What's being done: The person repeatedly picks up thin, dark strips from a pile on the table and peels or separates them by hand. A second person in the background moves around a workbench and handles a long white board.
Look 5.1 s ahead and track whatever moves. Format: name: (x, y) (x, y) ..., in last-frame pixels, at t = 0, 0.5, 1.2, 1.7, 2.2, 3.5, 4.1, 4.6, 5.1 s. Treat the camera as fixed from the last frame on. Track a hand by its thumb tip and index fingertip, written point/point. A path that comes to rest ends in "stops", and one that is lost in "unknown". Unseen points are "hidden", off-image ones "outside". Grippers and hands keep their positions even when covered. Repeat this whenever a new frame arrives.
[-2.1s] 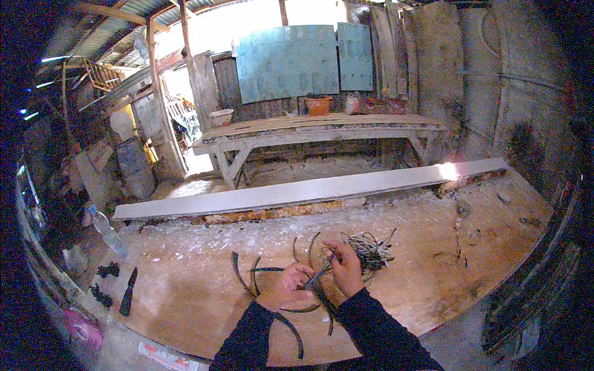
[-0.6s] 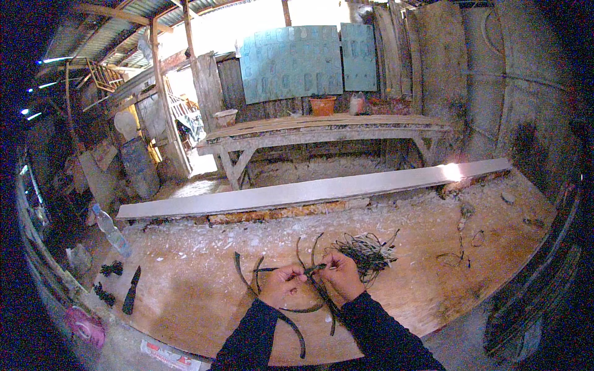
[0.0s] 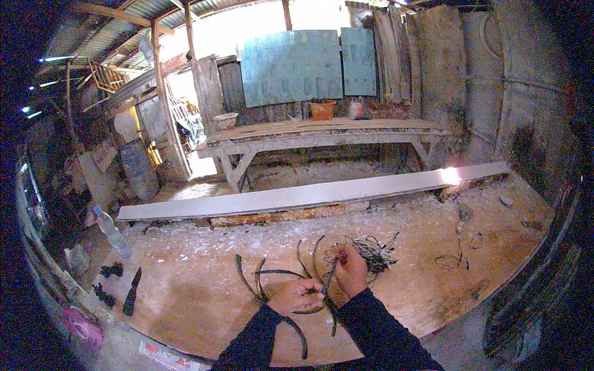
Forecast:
short thin dark strip: (329, 276) (310, 264) (297, 275) (312, 275) (325, 274) (309, 270) (320, 273) (287, 273) (302, 276)
left hand: (321, 298)/(319, 296) (291, 267)/(286, 268) (287, 268)/(284, 266) (306, 276)/(303, 277) (321, 291)/(317, 291) (307, 279)/(302, 279) (316, 283)/(311, 286) (278, 263)/(275, 262) (299, 274)/(298, 273)
right hand: (339, 259)/(337, 254) (324, 263)/(327, 259) (307, 290)/(308, 287) (318, 273)/(324, 272) (331, 257)/(332, 253) (316, 272)/(324, 272) (328, 258)/(329, 253) (303, 290)/(301, 287) (308, 286)/(314, 284)

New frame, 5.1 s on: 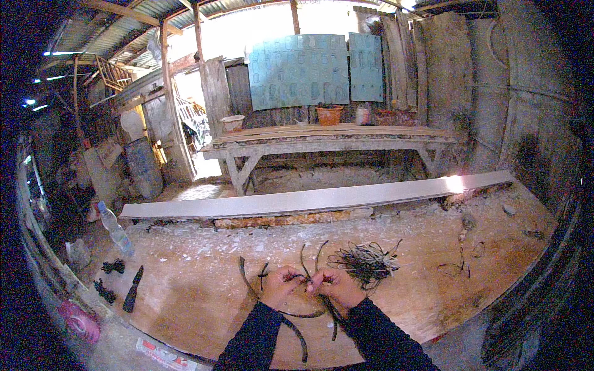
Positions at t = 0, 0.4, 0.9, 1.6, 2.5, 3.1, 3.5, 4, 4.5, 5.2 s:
short thin dark strip: (305, 280) (324, 282) (313, 271) (300, 285) (326, 283) (328, 282) (306, 271) (290, 285) (294, 286) (294, 290)
left hand: (302, 278)/(301, 277) (318, 300)/(316, 298) (302, 279)/(296, 280) (291, 279)/(292, 276) (318, 292)/(315, 293) (324, 294)/(321, 298) (288, 266)/(282, 268) (285, 267)/(280, 270) (292, 273)/(288, 274) (299, 277)/(293, 277)
right hand: (311, 290)/(316, 288) (329, 273)/(332, 271) (326, 270)/(326, 267) (306, 302)/(307, 300) (326, 275)/(331, 274) (329, 265)/(329, 259) (316, 278)/(314, 278) (300, 305)/(294, 301) (299, 309)/(296, 305) (296, 307)/(301, 302)

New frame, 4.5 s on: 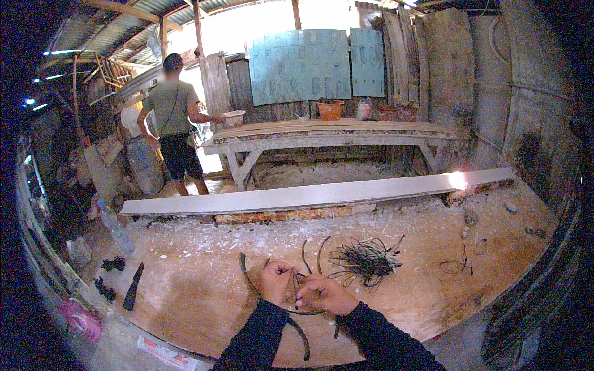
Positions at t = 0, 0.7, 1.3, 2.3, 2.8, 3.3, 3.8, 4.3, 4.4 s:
short thin dark strip: (295, 283) (295, 286) (297, 286) (329, 274) (289, 281) (294, 282) (316, 274) (333, 273) (329, 275)
left hand: (293, 269)/(290, 270) (300, 273)/(294, 273) (298, 277)/(299, 273) (316, 280)/(313, 279) (282, 263)/(280, 264) (293, 269)/(289, 267) (311, 277)/(311, 277) (334, 294)/(329, 299) (323, 287)/(319, 294)
right hand: (300, 306)/(298, 302) (297, 304)/(303, 299) (300, 297)/(304, 297) (336, 260)/(337, 256) (299, 302)/(295, 298) (299, 305)/(299, 301) (320, 271)/(326, 270) (333, 262)/(332, 256) (329, 265)/(328, 261)

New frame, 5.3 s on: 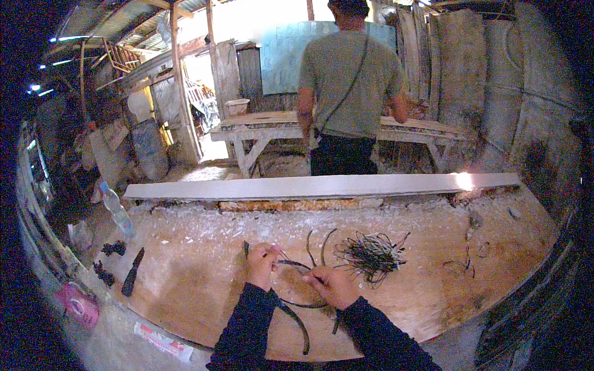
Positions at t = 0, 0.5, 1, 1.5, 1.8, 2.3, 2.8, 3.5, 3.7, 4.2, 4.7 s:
short thin dark strip: (293, 265) (345, 258) (360, 253) hidden hidden hidden hidden hidden hidden hidden hidden
long flat black strip: (303, 267) (303, 267) (316, 276) (310, 268) (304, 263) (298, 263) (298, 247) (303, 236) (311, 207) (321, 218) (324, 214)
left hand: (279, 245)/(278, 252) (286, 255)/(286, 248) (287, 267)/(288, 264) (278, 250)/(277, 247) (262, 243)/(261, 240) (255, 240)/(255, 239) (248, 240)/(249, 236) (293, 257)/(291, 252) (301, 259)/(302, 257) (316, 269)/(316, 261) (316, 272)/(316, 259)
right hand: (307, 279)/(310, 278) (339, 254)/(342, 253) (355, 252)/(358, 245) (315, 281)/(317, 284) (325, 271)/(320, 269) (313, 288)/(307, 287) (346, 253)/(340, 262) (367, 241)/(363, 233) (328, 262)/(327, 258) (324, 265)/(323, 265) (322, 266)/(324, 264)

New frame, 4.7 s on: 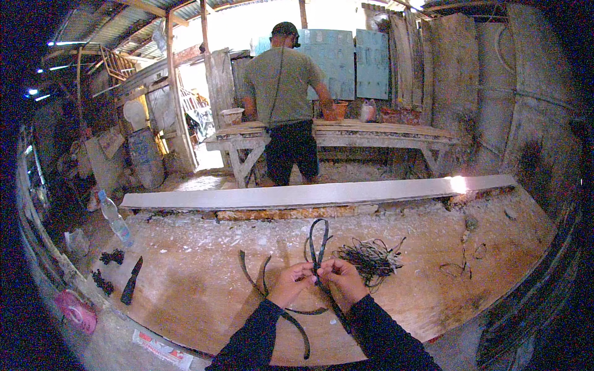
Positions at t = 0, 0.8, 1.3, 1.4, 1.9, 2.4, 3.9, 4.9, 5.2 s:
long flat black strip: (320, 222) (303, 233) (288, 239) (281, 238) (277, 235) (280, 232) (279, 236) (279, 237) (282, 228)
left hand: (314, 278)/(314, 266) (315, 278)/(315, 268) (307, 268)/(309, 271) (302, 265)/(303, 267) (301, 264)/(300, 265) (305, 267)/(305, 268) (300, 264)/(304, 266) (312, 272)/(313, 272) (308, 268)/(308, 270)

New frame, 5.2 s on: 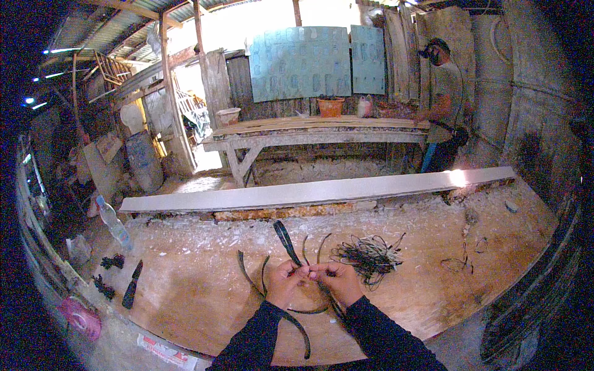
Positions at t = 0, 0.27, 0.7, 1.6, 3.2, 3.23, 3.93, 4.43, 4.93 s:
long flat black strip: (279, 227) (274, 234) (272, 247) (287, 226) (310, 275) (310, 275) (309, 273) (308, 274) (315, 283)
left hand: (306, 267)/(306, 269) (307, 269)/(306, 268) (309, 273)/(307, 270) (309, 273)/(301, 272) (307, 276)/(301, 261) (307, 275)/(302, 261) (303, 271)/(295, 259) (302, 271)/(295, 261) (310, 277)/(303, 269)

